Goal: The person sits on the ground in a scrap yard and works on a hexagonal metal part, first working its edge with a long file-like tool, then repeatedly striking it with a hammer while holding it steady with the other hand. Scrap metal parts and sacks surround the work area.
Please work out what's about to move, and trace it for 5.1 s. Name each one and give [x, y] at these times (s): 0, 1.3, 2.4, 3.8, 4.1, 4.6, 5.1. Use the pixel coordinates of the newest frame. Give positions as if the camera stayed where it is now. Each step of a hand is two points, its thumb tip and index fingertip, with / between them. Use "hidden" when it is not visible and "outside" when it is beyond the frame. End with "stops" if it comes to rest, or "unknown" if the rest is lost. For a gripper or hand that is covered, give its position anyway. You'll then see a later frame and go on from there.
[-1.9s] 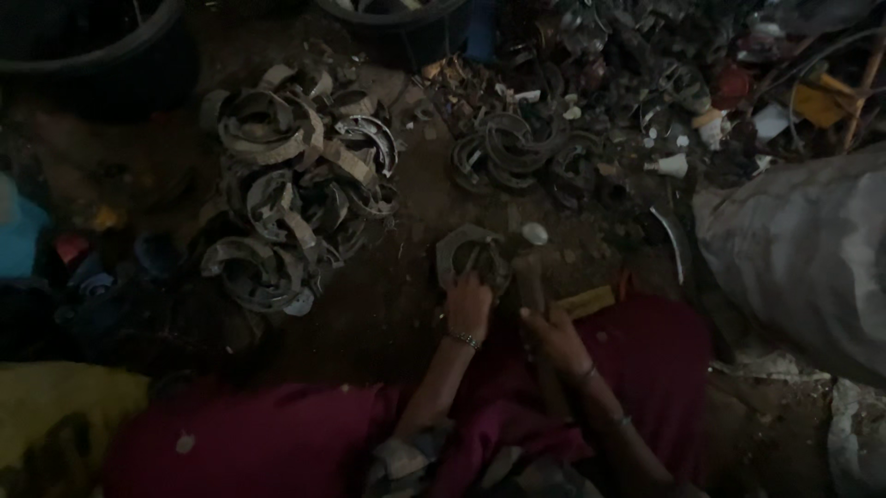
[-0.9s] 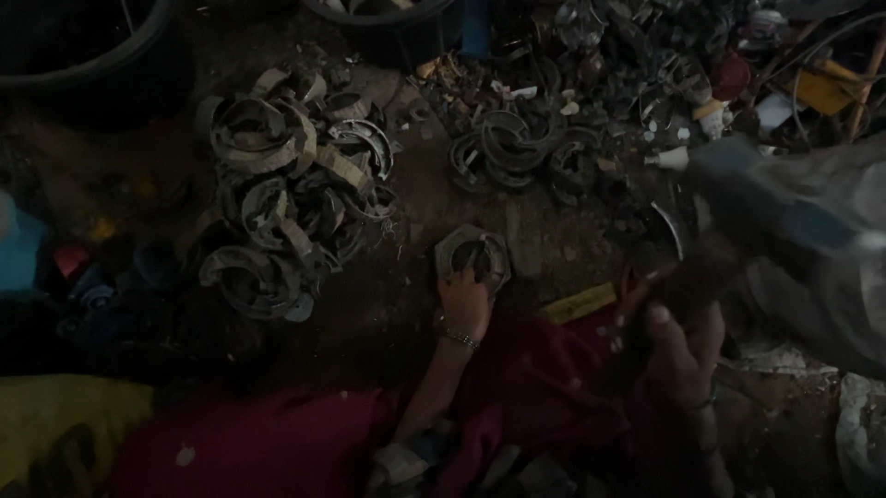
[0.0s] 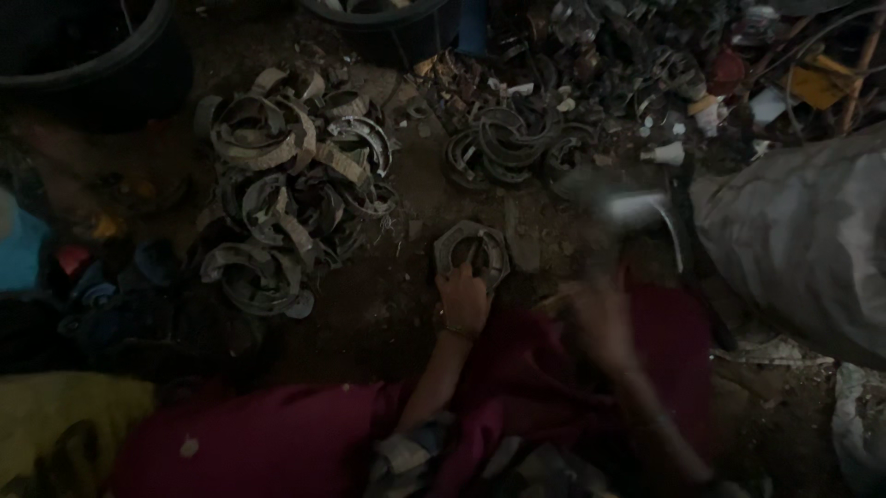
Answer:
wooden-handled hammer: [606, 246] [752, 220] [545, 271] [590, 252] [577, 278] [558, 273] [732, 255]
left hand: [481, 290]/[473, 290] [478, 294]/[474, 295] [485, 273]/[480, 261] [483, 292]/[477, 296] [474, 294]/[471, 295] [482, 293]/[476, 296] [485, 291]/[484, 296]
right hand: [580, 296]/[571, 284] [674, 288]/[665, 266] [539, 296]/[541, 299] [564, 296]/[568, 293] [562, 303]/[569, 318] [547, 307]/[554, 312] [665, 306]/[656, 281]

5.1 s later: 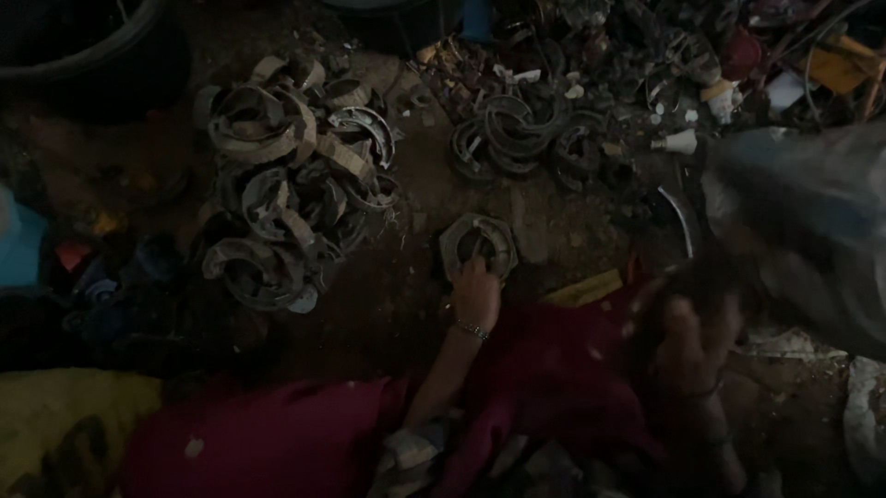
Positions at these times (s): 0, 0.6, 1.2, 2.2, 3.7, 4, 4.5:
wooden-handled hammer: [748, 249] [602, 258] [552, 278] [556, 288] [553, 278] [552, 281] [560, 290]
curved metal brake shoe: [497, 239] [492, 236] [494, 236] [494, 233] [482, 220] [482, 220] [487, 229]
left hand: [490, 283]/[489, 288] [491, 275]/[488, 273] [490, 268]/[488, 256] [483, 274]/[485, 261] [484, 306]/[476, 295] [484, 324]/[479, 317] [477, 272]/[473, 256]
right hand: [676, 301]/[667, 275] [583, 293]/[588, 304] [545, 303]/[552, 304] [563, 278]/[550, 271] [547, 257]/[530, 264] [549, 261]/[534, 266] [556, 276]/[541, 285]

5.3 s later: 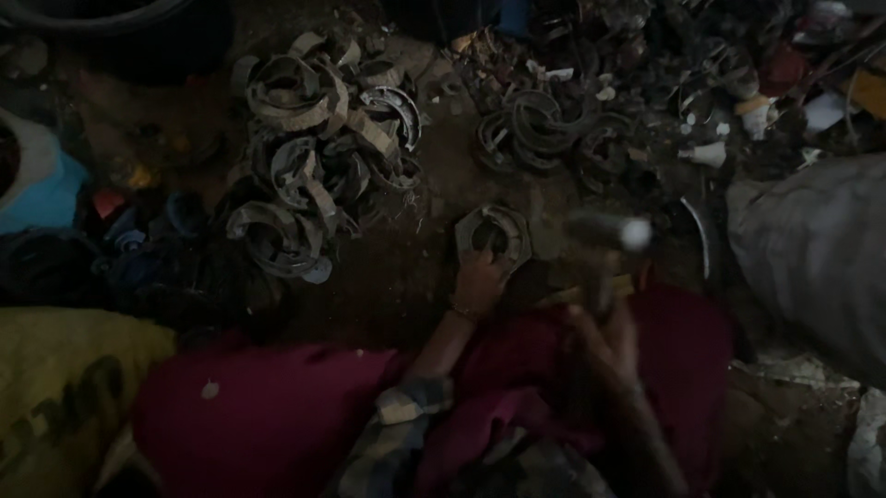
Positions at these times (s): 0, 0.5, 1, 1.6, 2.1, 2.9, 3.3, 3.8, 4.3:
wooden-handled hammer: [599, 279] [563, 290] [609, 275] [581, 300] [583, 299] [582, 301] [654, 277] [579, 267] [574, 259]
curved metal brake shoe: [509, 231] [510, 232] [514, 231] [512, 269] [497, 225] [510, 233] stops
left hand: [499, 271]/[499, 254] [504, 264]/[494, 270] [502, 263]/[500, 254] [488, 237]/[471, 268] [509, 264]/[491, 233] [493, 277]/[499, 257] [489, 278]/[490, 278] [488, 277]/[489, 280] [495, 280]/[490, 287]
right hand: [574, 309]/[590, 288] [550, 313]/[560, 287] [582, 296]/[592, 283] [568, 295]/[565, 309] [571, 291]/[565, 306] [567, 295]/[562, 300] [603, 306]/[625, 286] [559, 286]/[566, 263] [564, 282]/[581, 261]

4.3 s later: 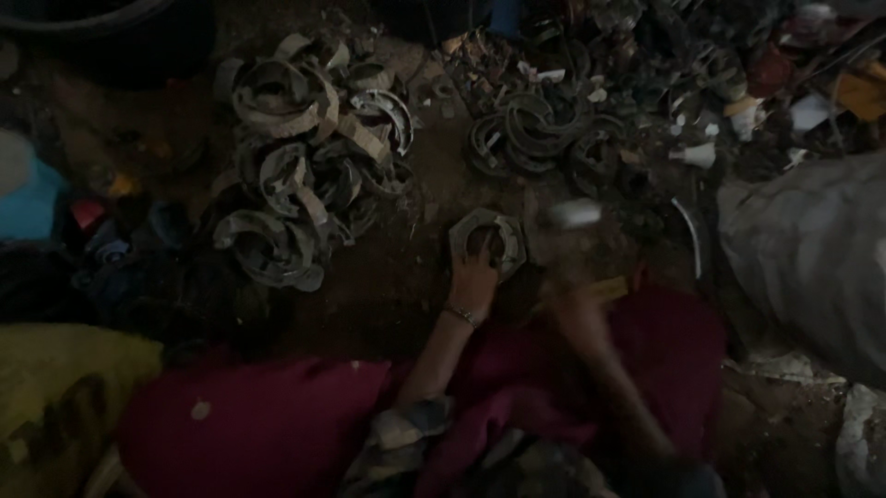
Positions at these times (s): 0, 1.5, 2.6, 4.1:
wooden-handled hammer: [568, 260] [554, 282] [664, 257] [683, 283]
left hand: [488, 282]/[483, 289] [490, 273]/[490, 255] [493, 276]/[487, 273] [490, 280]/[490, 282]
right hand: [557, 284]/[574, 262] [551, 293]/[566, 290] [622, 306]/[632, 280] [628, 326]/[638, 298]

